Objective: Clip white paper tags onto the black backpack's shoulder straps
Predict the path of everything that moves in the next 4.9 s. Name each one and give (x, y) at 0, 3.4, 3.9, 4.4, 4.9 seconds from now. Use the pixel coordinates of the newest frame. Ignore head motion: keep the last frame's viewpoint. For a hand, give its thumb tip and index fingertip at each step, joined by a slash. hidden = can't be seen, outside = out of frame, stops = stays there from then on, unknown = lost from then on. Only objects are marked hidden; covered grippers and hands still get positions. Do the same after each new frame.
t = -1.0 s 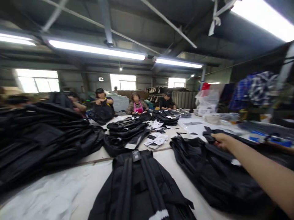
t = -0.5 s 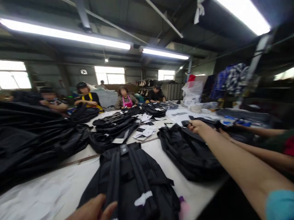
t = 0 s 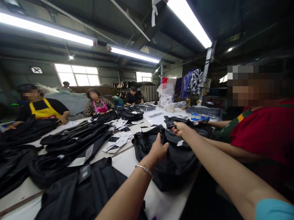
black backpack with shoulder straps: (90, 196) (90, 196) (90, 196) (90, 196) outside
white serrated paper tag: outside outside outside outside (130, 218)
left hand: (169, 144)/(159, 134) outside outside outside (76, 193)/(85, 195)
right hand: (171, 121)/(171, 123) outside/(133, 219) outside/(131, 219) outside/(131, 218) (126, 219)/(124, 210)

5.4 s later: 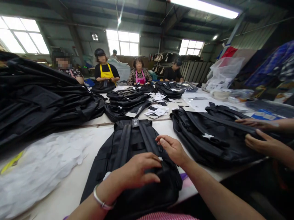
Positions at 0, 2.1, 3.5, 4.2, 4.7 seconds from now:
black backpack with shoulder straps: (134, 162) (134, 160) (131, 151) (134, 150) (140, 168)
white serrated paper tag: (160, 156) (166, 164) (175, 144) (166, 142) (178, 140)
left hand: (158, 175)/(160, 165) (140, 182)/(144, 174) (157, 132)/(161, 124) (164, 153)/(163, 138) (159, 147)/(158, 139)
right hand: (161, 143)/(156, 141) (166, 155)/(165, 160) (165, 153)/(167, 152) (162, 145)/(159, 144) (165, 131)/(169, 138)

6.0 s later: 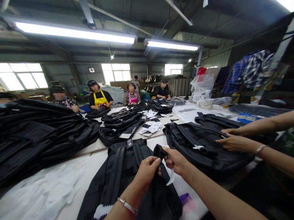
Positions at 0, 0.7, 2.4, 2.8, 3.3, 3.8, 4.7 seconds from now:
black backpack with shoulder straps: (132, 183) (131, 191) (130, 177) (130, 177) (130, 191) (130, 197) (129, 189)
white serrated paper tag: hidden (170, 168) hidden (167, 167) (171, 164) (168, 152) (160, 156)
left hand: (160, 158)/(160, 162) (163, 171)/(164, 177) (152, 162)/(158, 159) (151, 173)/(158, 162) (150, 166)/(151, 151) (154, 163)/(154, 166) (148, 164)/(149, 161)

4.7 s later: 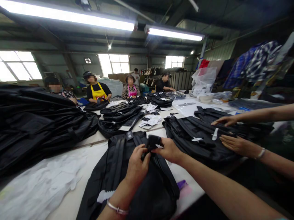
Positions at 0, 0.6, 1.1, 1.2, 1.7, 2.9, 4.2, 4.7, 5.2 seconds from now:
black backpack with shoulder straps: (130, 177) (131, 176) (133, 178) (133, 177) (133, 178) (129, 175) (133, 178) (132, 171) (132, 177)
white serrated paper tag: (159, 147) (160, 195) (159, 161) (162, 162) (165, 171) hidden (160, 202) (163, 212) (160, 193)
left hand: (148, 154)/(148, 152) (146, 175)/(151, 176) (142, 189)/(148, 189) (141, 191)/(145, 189) (137, 187)/(137, 181) (145, 184)/(140, 173) (144, 192)/(145, 196) (146, 189)/(144, 185) (148, 201)/(146, 191)
right hand: (153, 150)/(152, 145) (159, 189)/(148, 181) (165, 145)/(159, 145) (163, 151)/(161, 149) (164, 169)/(159, 171) unknown

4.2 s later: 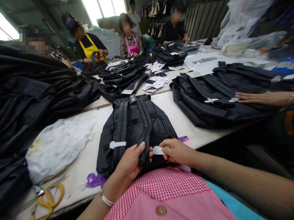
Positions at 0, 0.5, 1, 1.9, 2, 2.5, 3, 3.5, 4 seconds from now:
black backpack with shoulder straps: (136, 134) (134, 129) (135, 134) (133, 133) (133, 133) (133, 132) (132, 134) stops
white serrated paper tag: (161, 151) (163, 157) (161, 145) (167, 152) (163, 151) (158, 153) (151, 142) (138, 139) (139, 137)
left hand: (146, 144)/(147, 147) (148, 143)/(147, 139) (149, 150)/(149, 143) (151, 155)/(151, 143) (151, 152)/(150, 143) (145, 140)/(148, 141) (144, 141)/(146, 141) (142, 142)/(143, 139) (141, 142)/(142, 139)
right hand: (162, 150)/(159, 151) (150, 135)/(152, 140) (156, 127)/(155, 129) (143, 134)/(150, 138) (143, 133)/(149, 137) (146, 140)/(149, 141) (152, 141)/(152, 144) (146, 143)/(148, 146) (152, 144)/(144, 138)

